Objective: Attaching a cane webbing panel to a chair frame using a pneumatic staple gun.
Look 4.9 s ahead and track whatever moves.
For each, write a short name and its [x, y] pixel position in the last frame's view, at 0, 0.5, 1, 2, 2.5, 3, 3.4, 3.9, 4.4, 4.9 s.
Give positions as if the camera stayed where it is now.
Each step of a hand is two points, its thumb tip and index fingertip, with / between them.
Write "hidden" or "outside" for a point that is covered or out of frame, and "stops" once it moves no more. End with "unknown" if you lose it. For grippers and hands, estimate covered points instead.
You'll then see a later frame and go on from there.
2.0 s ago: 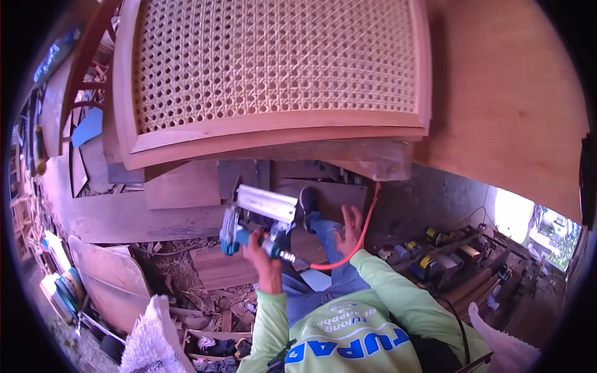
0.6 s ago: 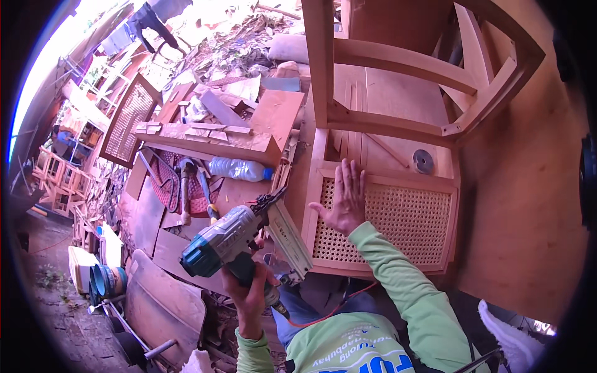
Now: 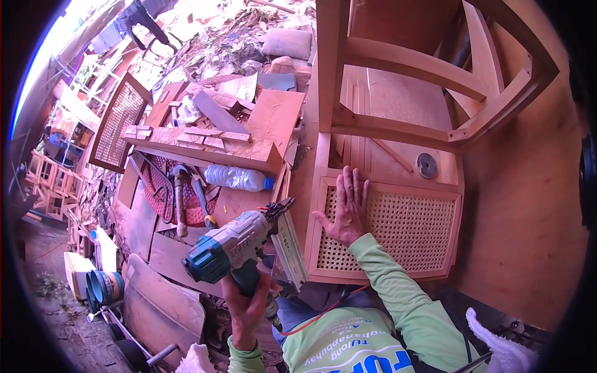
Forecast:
teal and silver pneumatic staple gun: [244, 244] [263, 225] [263, 235] [257, 238] [259, 233] [291, 198] [303, 192] [309, 189] [315, 184] [307, 189]
left hand: [264, 276]/[243, 257] [281, 254]/[267, 238] [284, 264]/[271, 252] [278, 266]/[265, 253] [280, 261]/[267, 249] [302, 230]/[292, 209] [308, 226]/[298, 201] [314, 224]/[299, 202] [316, 222]/[303, 198] [321, 219]/[306, 194]
right hand: [316, 213]/[344, 173] [313, 214]/[341, 173] [334, 184]/[353, 151] [323, 219]/[336, 190] [320, 233]/[319, 196] [319, 231]/[317, 194] [322, 217]/[316, 192] [327, 224]/[321, 197] [322, 223]/[313, 203] [321, 220]/[314, 201]

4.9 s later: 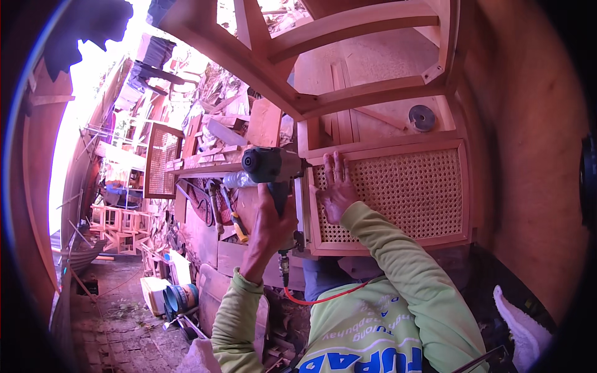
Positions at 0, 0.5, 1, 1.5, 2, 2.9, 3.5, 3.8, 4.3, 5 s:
teal and silver pneumatic staple gun: [275, 174] [279, 174] [266, 185] [267, 186] [284, 179] [294, 166] [243, 270] [262, 296] [273, 307] hidden
left hand: [293, 196]/[277, 179] [292, 198]/[275, 177] [282, 207]/[269, 186] [283, 208]/[273, 192] [298, 203]/[284, 185] [299, 192]/[288, 168] [264, 284]/[251, 276] [279, 307]/[266, 299] [289, 319]/[275, 310] unknown
right hand: [317, 198]/[311, 183] [319, 200]/[316, 186] [326, 185]/[318, 163] [337, 164]/[339, 153] [336, 163]/[338, 155] [336, 163]/[337, 154] [324, 213]/[307, 204] [328, 222]/[312, 217] [325, 226]/[312, 216] [343, 252]/[341, 239]

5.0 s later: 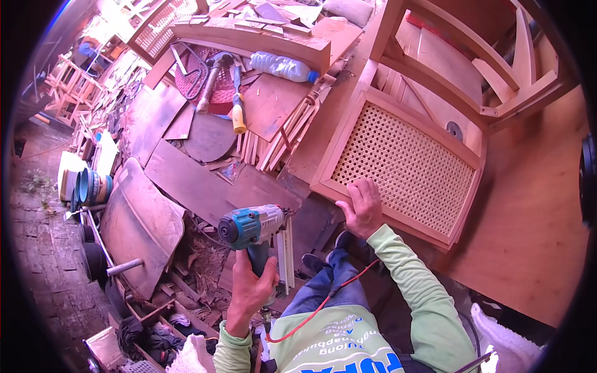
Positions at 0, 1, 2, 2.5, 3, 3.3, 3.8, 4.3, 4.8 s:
teal and silver pneumatic staple gun: hidden [241, 233] [243, 228] [246, 233] [265, 234] [295, 215] [317, 196] [325, 188] [354, 187]
right hand: [339, 203]/[347, 188] [337, 200]/[345, 188] [346, 177]/[329, 160] [344, 175]/[332, 155] [343, 171]/[330, 155] [339, 169]/[328, 155] [336, 167]/[326, 155] [336, 168]/[327, 154] [340, 162]/[331, 156]

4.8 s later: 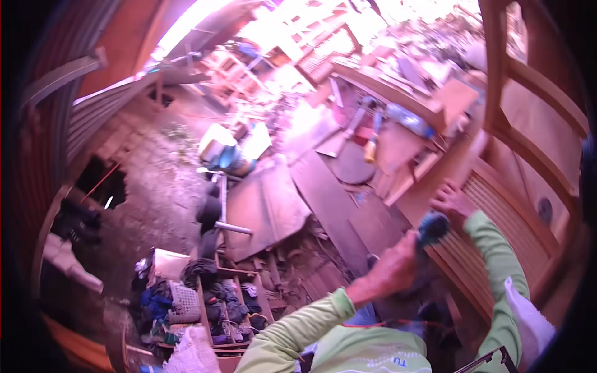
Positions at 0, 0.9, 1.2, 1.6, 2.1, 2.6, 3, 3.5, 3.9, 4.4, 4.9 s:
teal and silver pneumatic staple gun: [432, 230] [351, 225] [350, 216] [361, 205] [354, 210] [354, 210] [354, 210] [372, 206] [414, 212] [418, 219] [408, 213]
left hand: [409, 260]/[412, 239] [355, 239]/[354, 232] [350, 231]/[352, 219] [355, 218]/[361, 208] [348, 224]/[354, 212] [348, 223]/[353, 212] [347, 222]/[353, 215] [359, 217]/[364, 209] [396, 220]/[404, 214] [400, 227]/[405, 222] [394, 225]/[400, 223]
right hand: [439, 213]/[434, 205] [444, 262]/[449, 256] [435, 264]/[451, 254] [431, 262]/[448, 252] [435, 257]/[444, 250] [441, 257]/[449, 256] [445, 259]/[452, 258] [445, 257]/[454, 258] [491, 308]/[480, 317] [494, 306]/[485, 309] [495, 307]/[486, 309]

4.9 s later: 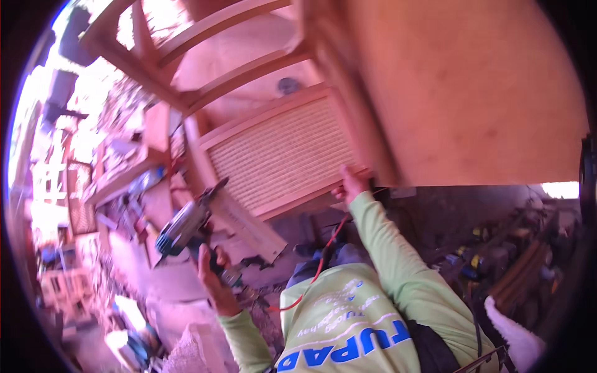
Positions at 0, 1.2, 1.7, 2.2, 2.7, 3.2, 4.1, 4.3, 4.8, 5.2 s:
teal and silver pneumatic staple gun: [198, 230] [166, 233] [170, 232] [184, 246] [196, 226] [204, 214] [194, 208] [188, 210] [185, 221] [175, 244]
left hand: [201, 248]/[204, 240] [171, 249]/[169, 237] [175, 245]/[174, 237] [187, 263]/[183, 252] [198, 243]/[199, 234] [197, 222]/[207, 231] [185, 223]/[196, 218] [185, 227]/[188, 219] [191, 238]/[187, 226] [186, 254]/[182, 247]
right hand: [343, 162]/[342, 171] [278, 209]/[281, 203] [292, 205]/[291, 199] [290, 203]/[287, 193] [303, 201]/[301, 192] [307, 199]/[310, 188] [301, 203]/[313, 194] [305, 202]/[315, 195] [296, 197]/[304, 186] [275, 203]/[278, 193]

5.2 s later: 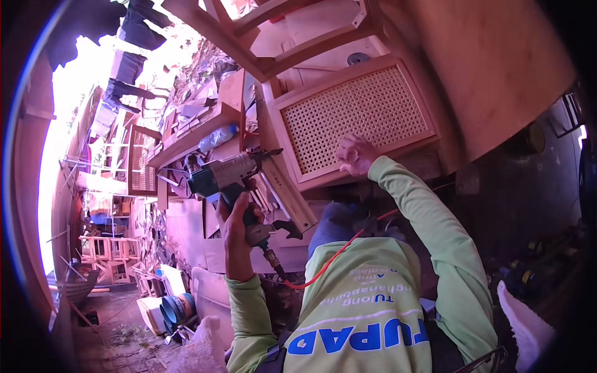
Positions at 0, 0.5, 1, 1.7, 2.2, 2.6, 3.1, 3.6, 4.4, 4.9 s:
teal and silver pneumatic staple gun: [235, 183] [225, 206] [235, 194] [251, 188] [250, 202] [249, 200] [248, 199] [247, 199] [203, 193] [203, 194]
left hand: [245, 194]/[242, 188] [232, 215]/[229, 206] [243, 207]/[240, 200] [257, 202]/[254, 195] [255, 215]/[253, 211] [255, 212]/[251, 205] [254, 211]/[251, 203] [254, 211]/[251, 201] [199, 205]/[208, 201] [195, 206]/[202, 195]
right hand: [342, 168]/[346, 158] [340, 167]/[339, 158] [349, 165]/[352, 153] [357, 168]/[358, 157] [353, 168]/[353, 157] [372, 161]/[373, 153] [359, 167]/[359, 158] [361, 167]/[361, 158] [370, 168]/[368, 159] [366, 167]/[364, 158]

